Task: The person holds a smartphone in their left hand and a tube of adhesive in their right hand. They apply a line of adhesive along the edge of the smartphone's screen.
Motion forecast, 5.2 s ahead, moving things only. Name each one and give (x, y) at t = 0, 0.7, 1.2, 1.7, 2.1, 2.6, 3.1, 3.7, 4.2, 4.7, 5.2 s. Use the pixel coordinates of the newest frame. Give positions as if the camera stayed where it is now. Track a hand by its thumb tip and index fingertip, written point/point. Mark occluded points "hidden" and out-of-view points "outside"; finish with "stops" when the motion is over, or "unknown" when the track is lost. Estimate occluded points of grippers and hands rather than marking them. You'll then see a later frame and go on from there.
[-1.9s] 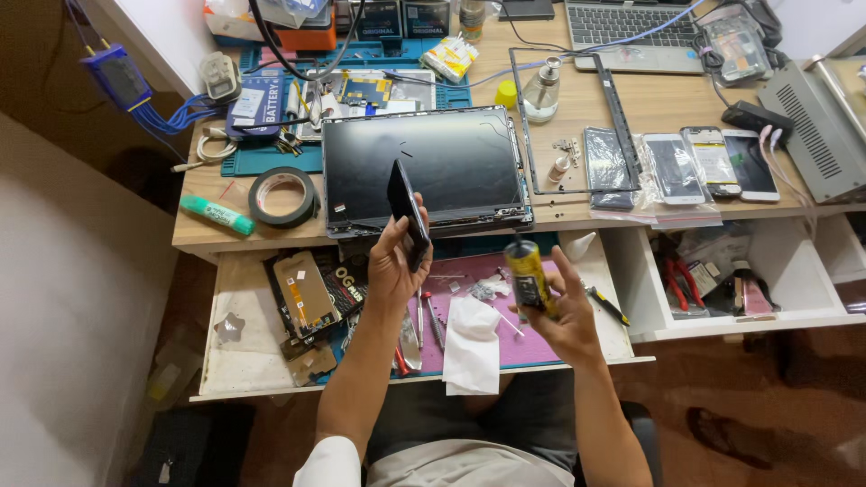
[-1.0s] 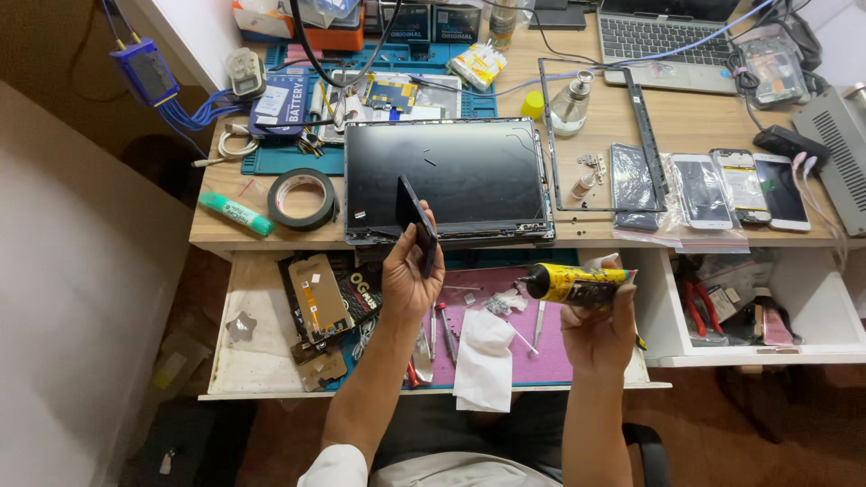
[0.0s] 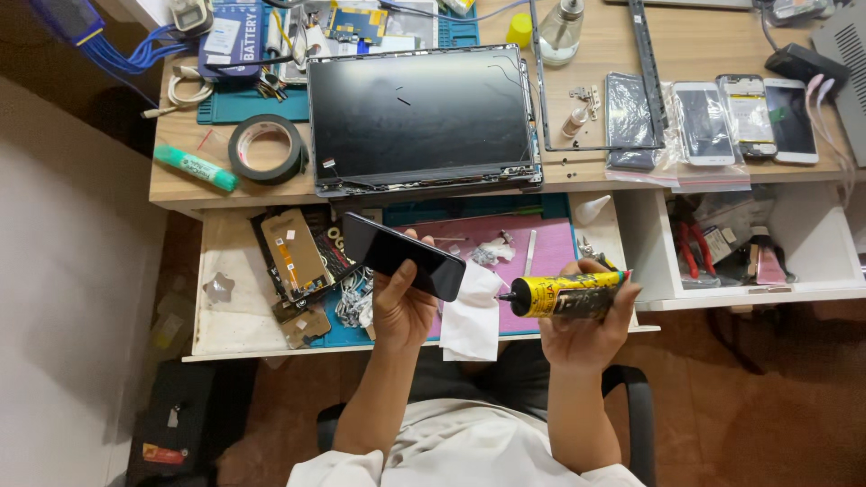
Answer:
black smartphone: (403, 256) (444, 257) (468, 269) (441, 229) (462, 184) (436, 198) (454, 260) (465, 289) (447, 294) (441, 264) (385, 246)
yellow and black adhesive tube: (568, 296) (591, 281) (589, 197) (571, 221) (598, 257) (593, 224) (543, 266) (557, 291) (556, 268) (580, 235) (563, 261)
left hand: (414, 265)/(398, 237) (446, 268)/(445, 234) (468, 285)/(475, 229) (438, 228)/(445, 198) (467, 178)/(470, 173) (435, 191)/(419, 176) (407, 239)/(420, 232) (409, 287)/(425, 251) (403, 322)/(423, 254) (409, 283)/(437, 225) (346, 262)/(391, 218)
right hand: (636, 291)/(584, 258) (644, 292)/(612, 258) (629, 211)/(601, 203) (613, 217)/(585, 200) (646, 268)/(620, 237) (638, 239)/(613, 203) (596, 303)/(580, 256) (608, 334)/(591, 284) (601, 311)/(566, 256) (617, 278)/(595, 238) (609, 265)/(590, 235)

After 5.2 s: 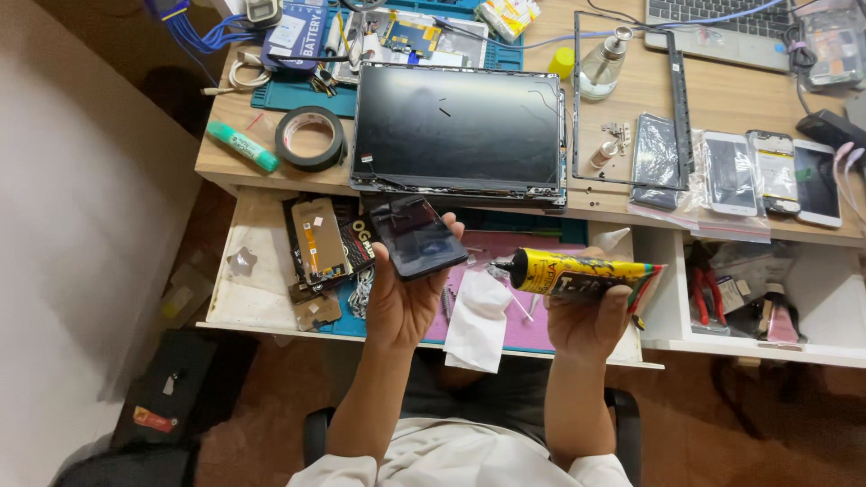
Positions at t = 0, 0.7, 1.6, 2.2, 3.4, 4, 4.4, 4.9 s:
black smartphone: (415, 237) (424, 220) (440, 164) (429, 168) stops
yellow and black adhesive tube: (582, 277) (560, 253) (579, 242) (561, 203) (551, 203) stops
left hand: (378, 245)/(425, 211) (383, 225)/(426, 196) (402, 169)/(448, 143) (396, 176)/(434, 148) stops
right hand: (627, 287)/(612, 256) (616, 257)/(591, 239) (627, 251)/(608, 231) (628, 204)/(601, 189) (611, 202)/(585, 185) (608, 204)/(585, 185) (607, 203)/(578, 189) (607, 204)/(577, 191)

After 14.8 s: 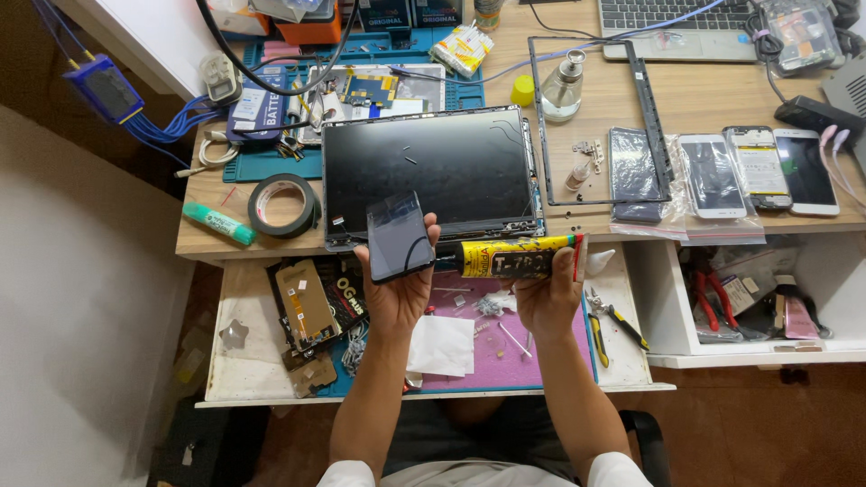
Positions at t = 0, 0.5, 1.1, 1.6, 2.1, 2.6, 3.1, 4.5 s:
left hand: (358, 251)/(407, 215) (357, 251)/(415, 217) (356, 253)/(417, 217) (356, 252)/(420, 218) (356, 253)/(421, 219) (354, 257)/(421, 224) stops
right hand: (577, 250)/(549, 237) (574, 250)/(540, 247) (572, 249)/(543, 244) (569, 250)/(540, 242) (565, 251)/(539, 242) (563, 252)/(535, 246) (558, 258)/(533, 249) (554, 260)/(533, 246)

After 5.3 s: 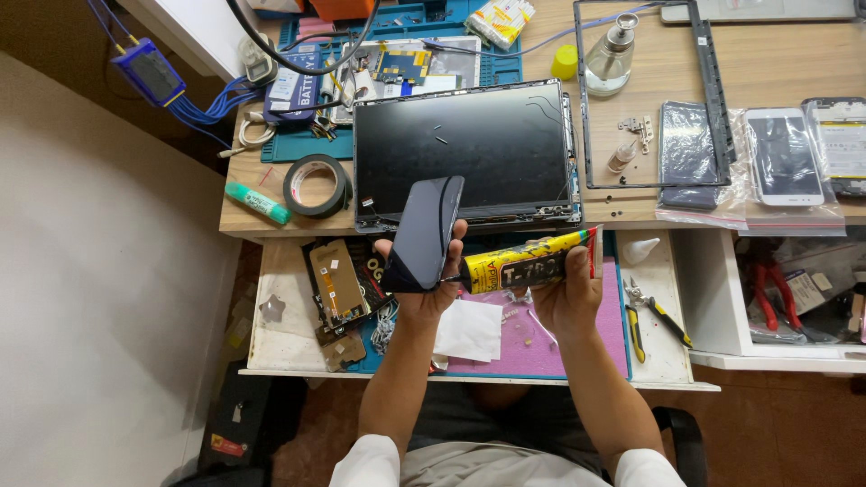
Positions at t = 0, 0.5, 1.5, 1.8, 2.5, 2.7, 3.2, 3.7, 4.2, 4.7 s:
right hand: (583, 254)/(562, 240) (578, 252)/(559, 235) (573, 249)/(560, 235) (570, 247)/(559, 237) (567, 245)/(554, 238) stops

